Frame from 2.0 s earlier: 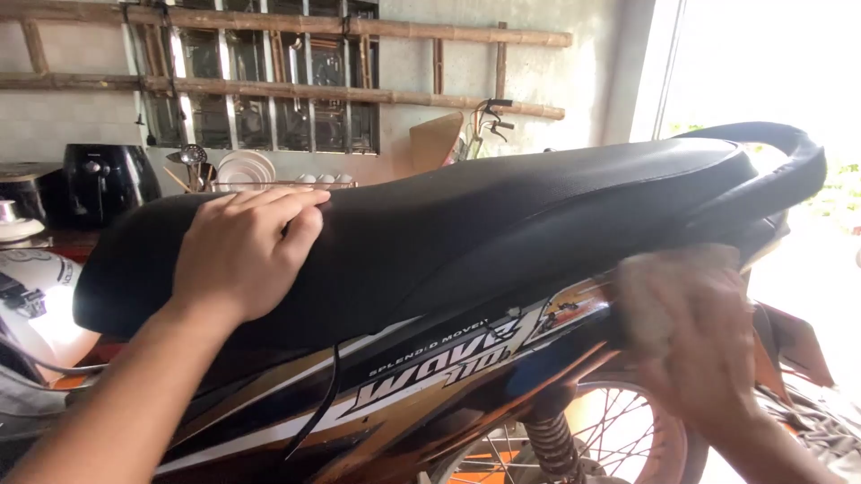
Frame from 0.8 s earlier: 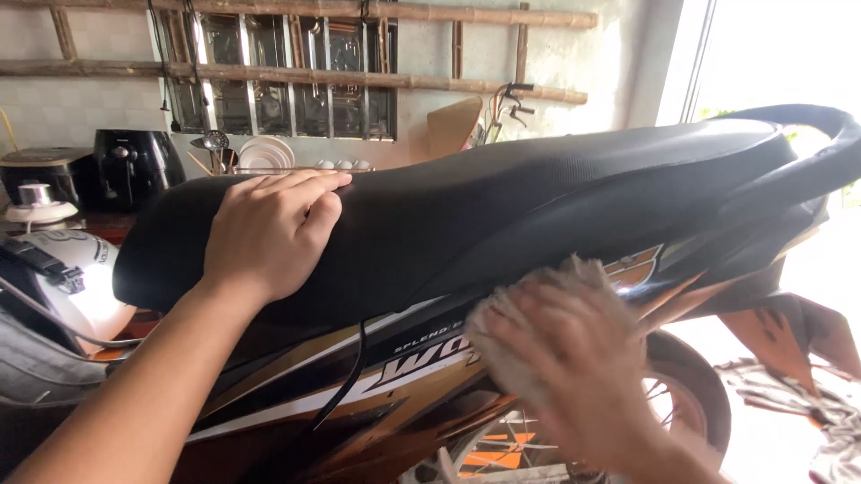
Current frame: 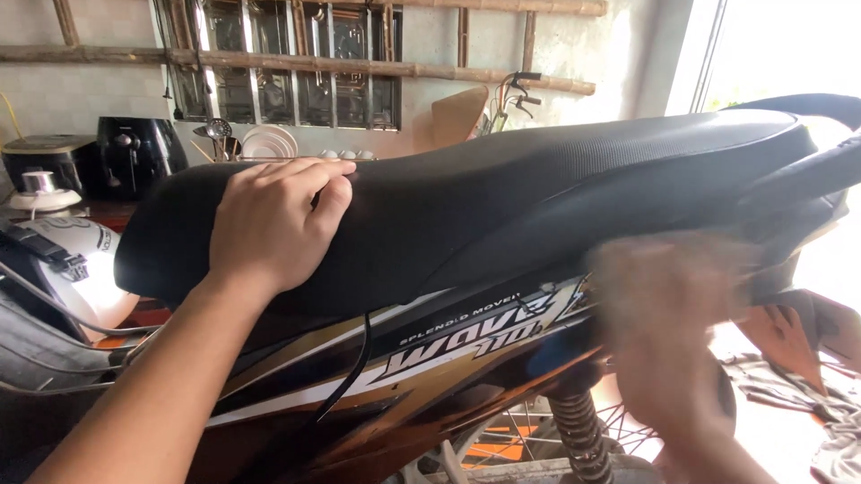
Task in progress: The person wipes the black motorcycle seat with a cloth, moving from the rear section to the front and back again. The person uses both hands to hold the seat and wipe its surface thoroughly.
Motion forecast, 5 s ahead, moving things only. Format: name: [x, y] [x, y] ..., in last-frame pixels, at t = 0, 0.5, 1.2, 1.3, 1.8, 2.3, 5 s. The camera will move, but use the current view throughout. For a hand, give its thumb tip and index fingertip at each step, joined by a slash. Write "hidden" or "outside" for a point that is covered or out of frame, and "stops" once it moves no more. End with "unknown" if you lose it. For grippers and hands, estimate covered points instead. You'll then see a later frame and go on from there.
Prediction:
beige cleaning cloth: [669, 280] [643, 294] [599, 314] [598, 319] [603, 308] [632, 311] hidden
left hand: [340, 178]/[352, 175] [334, 174]/[345, 168] [327, 228]/[332, 188] [335, 249]/[335, 195] [428, 430]/[440, 364] [428, 430]/[438, 372] unknown
right hand: [615, 297]/[619, 317] [593, 331]/[594, 271] [561, 364]/[585, 292] [550, 360]/[562, 301] [585, 347]/[582, 313] [585, 357]/[597, 298] unknown

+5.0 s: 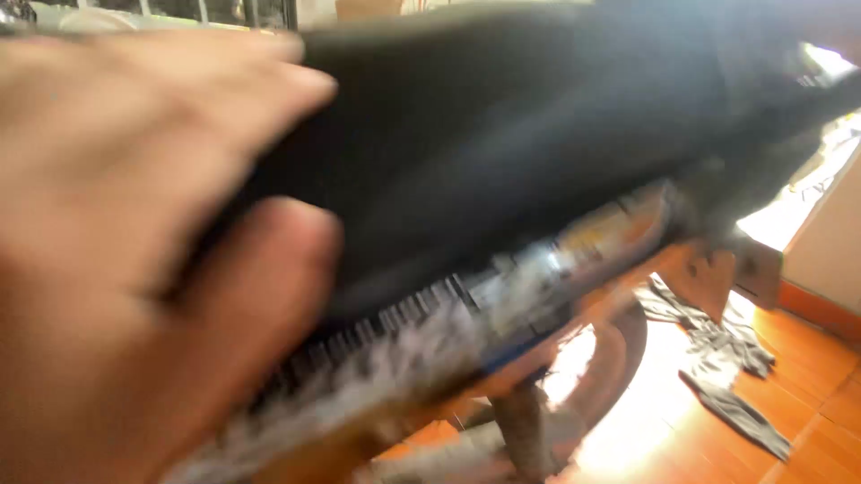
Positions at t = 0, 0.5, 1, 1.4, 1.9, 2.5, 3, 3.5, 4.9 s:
beige cleaning cloth: hidden hidden [757, 54] [654, 35] [651, 39] [645, 33] [633, 21] [622, 61] [586, 82]

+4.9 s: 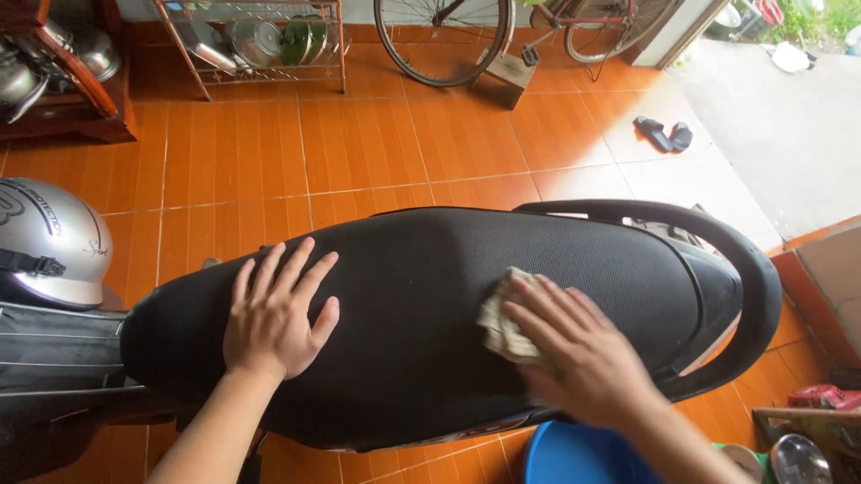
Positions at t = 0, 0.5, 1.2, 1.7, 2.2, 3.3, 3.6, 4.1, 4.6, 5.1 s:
beige cleaning cloth: [518, 320] [541, 294] [607, 259] [603, 267] [568, 272] [617, 266] [469, 269] [457, 258] [502, 286] [505, 275]
left hand: [332, 300]/[331, 255] [328, 298]/[330, 254] [329, 297]/[331, 251] [328, 294]/[330, 249] [329, 295]/[331, 252] [324, 295]/[331, 250] [323, 296]/[329, 252] [324, 296]/[330, 251] [324, 294]/[330, 251] [537, 337]/[541, 278]
right hand: [535, 360]/[517, 300] [542, 338]/[544, 277] [599, 295]/[606, 242] [603, 295]/[602, 244] [579, 312]/[564, 257] [598, 305]/[614, 251] [466, 308]/[475, 247] [466, 304]/[453, 250] [574, 275]/[577, 239] [586, 276]/[576, 242]

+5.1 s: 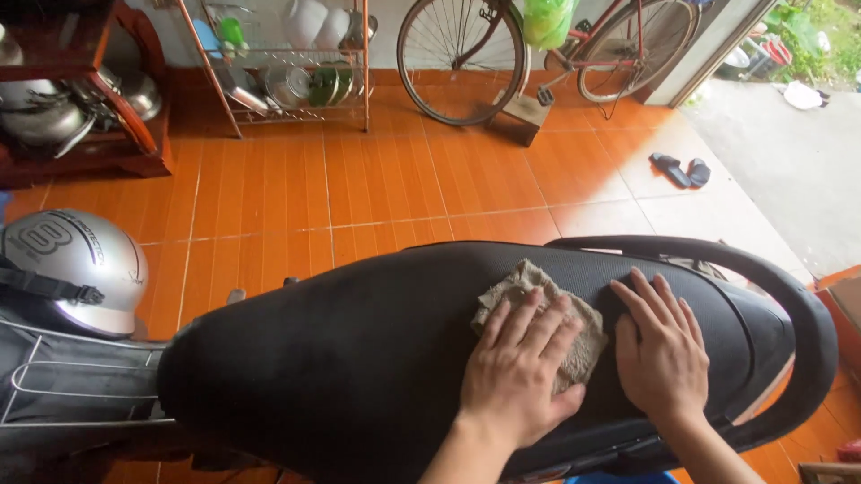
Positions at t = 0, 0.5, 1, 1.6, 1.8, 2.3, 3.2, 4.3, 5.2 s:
beige cleaning cloth: [538, 323] [424, 354] [447, 405] [449, 375] [397, 282] [442, 277] [369, 285] [336, 311] [354, 346]
left hand: [580, 391]/[582, 327] [494, 398]/[466, 332] [499, 465]/[495, 396] [461, 405]/[461, 340] [447, 287]/[430, 255] [483, 297]/[470, 259] [422, 303]/[401, 267] [385, 322]/[369, 283] [366, 381]/[379, 326]

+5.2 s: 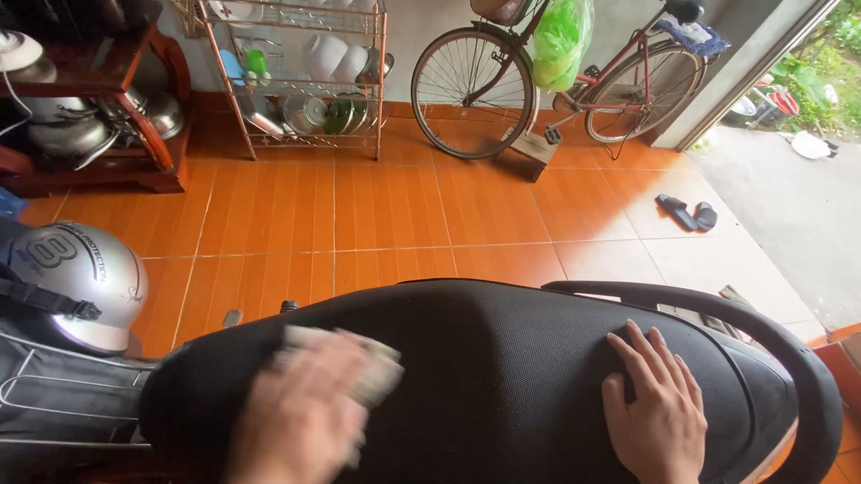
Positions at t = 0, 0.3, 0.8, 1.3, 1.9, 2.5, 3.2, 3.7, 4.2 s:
beige cleaning cloth: [343, 374] [375, 393] [363, 419] [275, 330] [251, 334] [381, 313] [484, 418] [451, 457] hidden
left hand: [350, 414]/[368, 358] [392, 426]/[384, 376] [394, 462]/[373, 403] [333, 313]/[335, 313] [280, 315]/[290, 314] [414, 323]/[399, 286] [478, 435]/[496, 389] [449, 476]/[460, 430] unknown

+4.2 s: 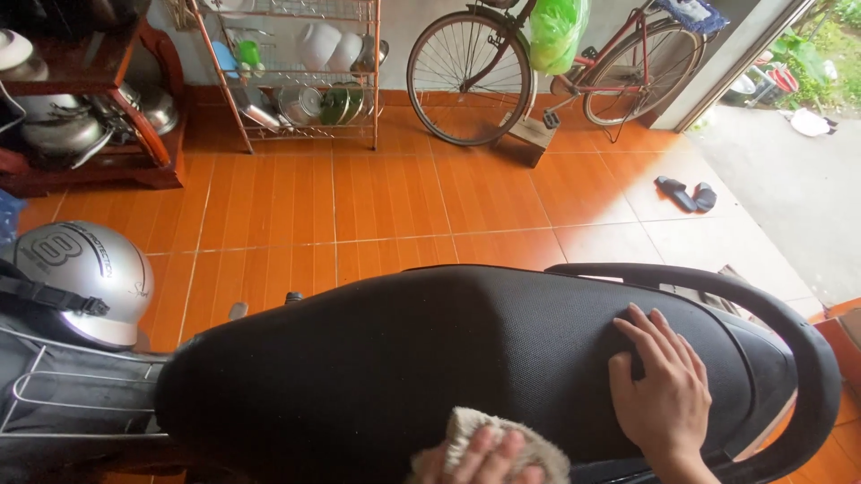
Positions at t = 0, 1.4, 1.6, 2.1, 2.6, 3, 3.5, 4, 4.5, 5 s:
beige cleaning cloth: hidden [269, 348] [481, 360] [500, 301] [450, 290] [561, 382] [446, 331] [649, 299] [698, 382] [618, 340]
right hand: [626, 359]/[616, 325] [631, 361]/[618, 323] [629, 364]/[615, 325] [628, 363]/[618, 324] [627, 360]/[621, 323] [650, 350]/[637, 323] [392, 391]/[414, 308] [642, 338]/[603, 282] [670, 427]/[666, 369] [619, 365]/[600, 322]

